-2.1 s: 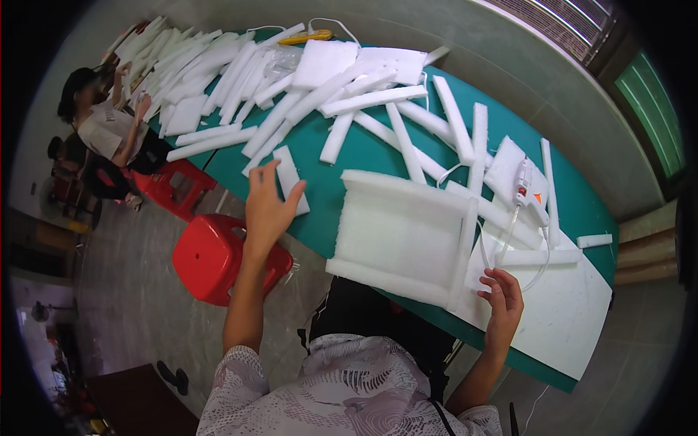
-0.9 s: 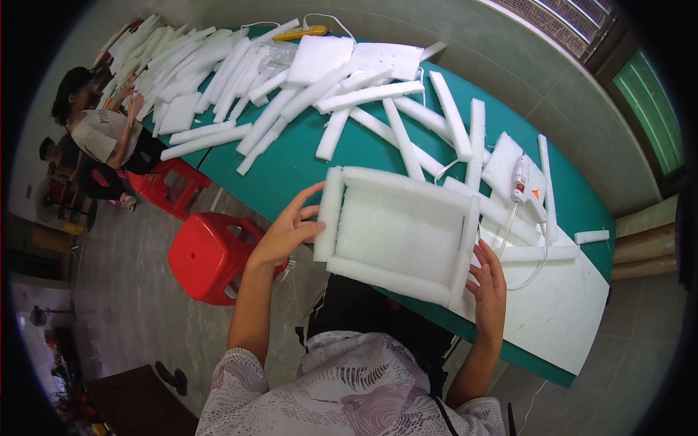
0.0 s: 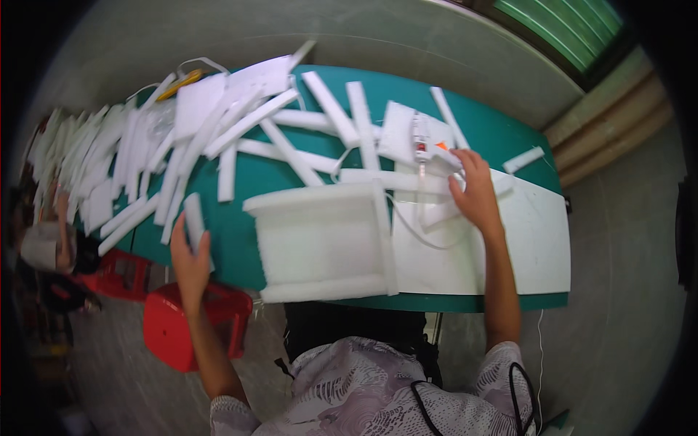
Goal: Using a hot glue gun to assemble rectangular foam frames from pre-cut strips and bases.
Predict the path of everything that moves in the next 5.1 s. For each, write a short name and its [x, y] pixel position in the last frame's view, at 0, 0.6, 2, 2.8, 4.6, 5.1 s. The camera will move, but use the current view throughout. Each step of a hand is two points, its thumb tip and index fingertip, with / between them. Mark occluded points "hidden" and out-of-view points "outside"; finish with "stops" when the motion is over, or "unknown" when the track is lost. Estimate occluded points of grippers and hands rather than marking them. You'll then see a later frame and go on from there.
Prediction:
white foam tray with raised edges: [322, 242] [333, 237] [295, 295] [275, 270] [261, 250] [244, 252]
hot glue gun: [425, 144] [439, 147] [480, 184] [492, 142] [435, 152] [459, 168]
left hand: [203, 234]/[183, 214] [281, 240]/[268, 229] [280, 271]/[275, 231] [245, 235]/[241, 203] [195, 233]/[187, 203] [233, 216]/[199, 183]
right hand: [458, 178]/[458, 152] [448, 158]/[447, 141] [496, 218]/[467, 185] [500, 175]/[473, 141] [445, 171]/[449, 154] [472, 201]/[455, 178]

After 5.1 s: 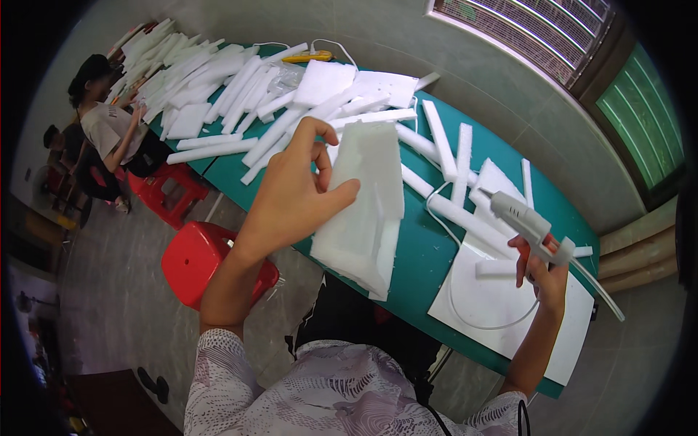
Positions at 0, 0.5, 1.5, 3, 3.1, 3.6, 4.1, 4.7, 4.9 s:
white foam tray with raised edges: [362, 213] [400, 213] [401, 225] [409, 273] [413, 274] [442, 279] [466, 280] [514, 312] [518, 325]
hot glue gun: [529, 226] [511, 270] [533, 242] [510, 213] stops
left hand: [351, 184]/[334, 144] [405, 186]/[391, 142] [373, 190]/[367, 146] [357, 223]/[344, 178] [359, 224]/[346, 178] [397, 230]/[385, 181] [427, 164]/[428, 158] [580, 207]/[579, 197] [574, 249]/[581, 237]
right hand: [531, 255]/[522, 234] [522, 303]/[501, 264] [534, 264]/[517, 249] [483, 318]/[464, 283] [478, 320]/[462, 284] [472, 331]/[466, 300] [498, 335]/[497, 309] [517, 366]/[524, 347] [515, 383]/[523, 367]

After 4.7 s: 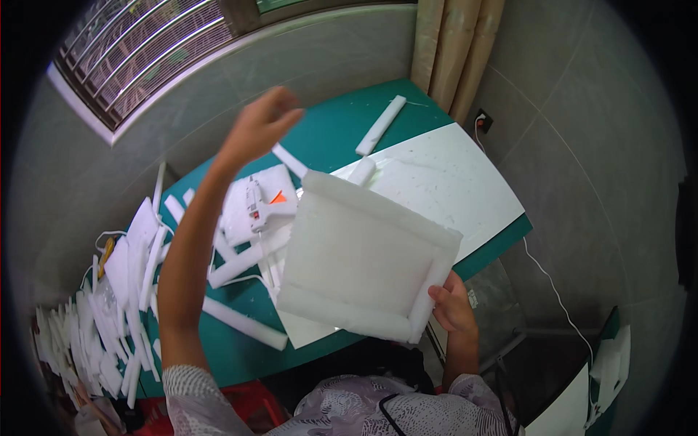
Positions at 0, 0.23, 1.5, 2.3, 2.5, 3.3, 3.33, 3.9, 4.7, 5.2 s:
white foam tray with raised edges: [366, 257] [393, 253] [340, 275] [327, 282] [324, 283] [289, 318] [288, 320] [282, 326] [270, 330] [281, 323]
long white foam strip: [381, 125] [382, 127] [233, 309] [226, 310] [225, 308] [218, 322] [218, 324] [215, 334] [209, 336] [207, 335]
left hand: [300, 117]/[295, 109] [381, 123]/[375, 106] [241, 331]/[220, 258] [235, 320]/[213, 266] [231, 321]/[214, 268] [207, 323]/[202, 286] [204, 322]/[199, 287] [199, 334]/[196, 293] [180, 345]/[184, 300] unknown
right hand: [428, 290]/[421, 261] [453, 294]/[450, 267] [414, 287]/[402, 257] [396, 287]/[383, 261] [391, 287]/[380, 261] [366, 302]/[372, 240] [364, 303]/[371, 240] [363, 302]/[364, 252] [370, 299]/[355, 250] unknown

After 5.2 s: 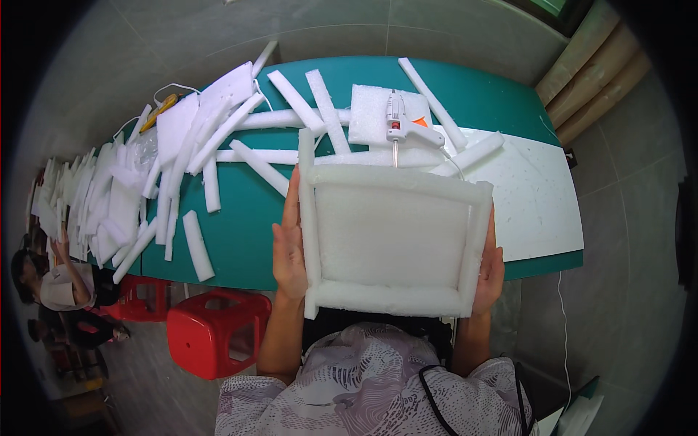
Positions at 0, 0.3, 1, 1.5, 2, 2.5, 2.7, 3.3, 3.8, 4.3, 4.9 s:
white foam tray with raised edges: [397, 238] [393, 238] [385, 230] [401, 230] [395, 222] [385, 233] [390, 227] [394, 225] [420, 211] [467, 219] [604, 341]
long white foam strip: [307, 219] [308, 217] [311, 213] [306, 216] [302, 218] [312, 223] [312, 230] [309, 233] [312, 237] [341, 240] [593, 291]

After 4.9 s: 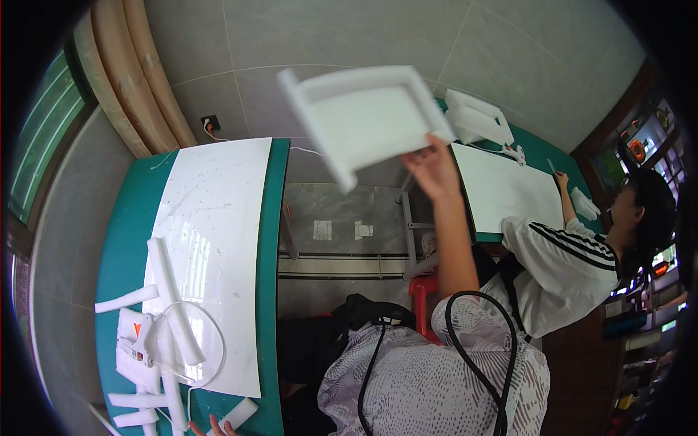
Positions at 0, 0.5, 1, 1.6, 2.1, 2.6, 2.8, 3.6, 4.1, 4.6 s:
white foam tray with raised edges: [365, 120] [494, 95] [490, 106] stops
long white foam strip: [314, 131] [463, 81] [459, 92] [460, 90] hidden hidden hidden hidden hidden hidden
right hand: [429, 135]/[421, 130] [516, 107]/[513, 114] [514, 112]/[512, 125] [517, 119]/[517, 140] [458, 154]/[471, 151] [294, 277]/[296, 278] [282, 309]/[292, 313] [238, 352]/[233, 353] [239, 346]/[243, 348] unknown

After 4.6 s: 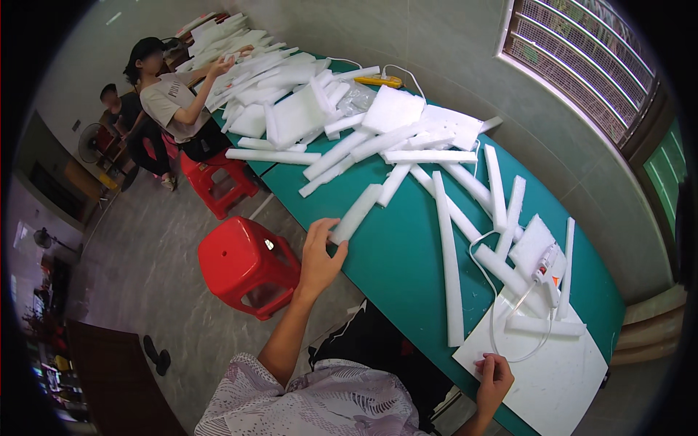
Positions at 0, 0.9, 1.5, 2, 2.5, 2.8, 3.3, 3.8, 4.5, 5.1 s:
short white foam strip: [356, 214] [356, 211] [356, 211] [356, 211] [356, 211] [356, 211] [356, 211] [356, 211] [352, 214] [340, 206]
square foam base with two rails: [300, 113] hidden hidden [384, 276] [385, 274] [380, 274] [396, 285] stops
medium white foam strip: [545, 326] [545, 326] [545, 326] [545, 326] [537, 338] [531, 337] [548, 342] [550, 341] [556, 338] [556, 338]
left hand: [343, 244]/[337, 221] [249, 151]/[251, 131] [241, 143]/[244, 131] [326, 250]/[329, 238] [323, 261]/[326, 244] [328, 271]/[333, 251] [358, 286]/[360, 264] [359, 283]/[354, 254] [341, 243]/[335, 218] [326, 236]/[320, 211]

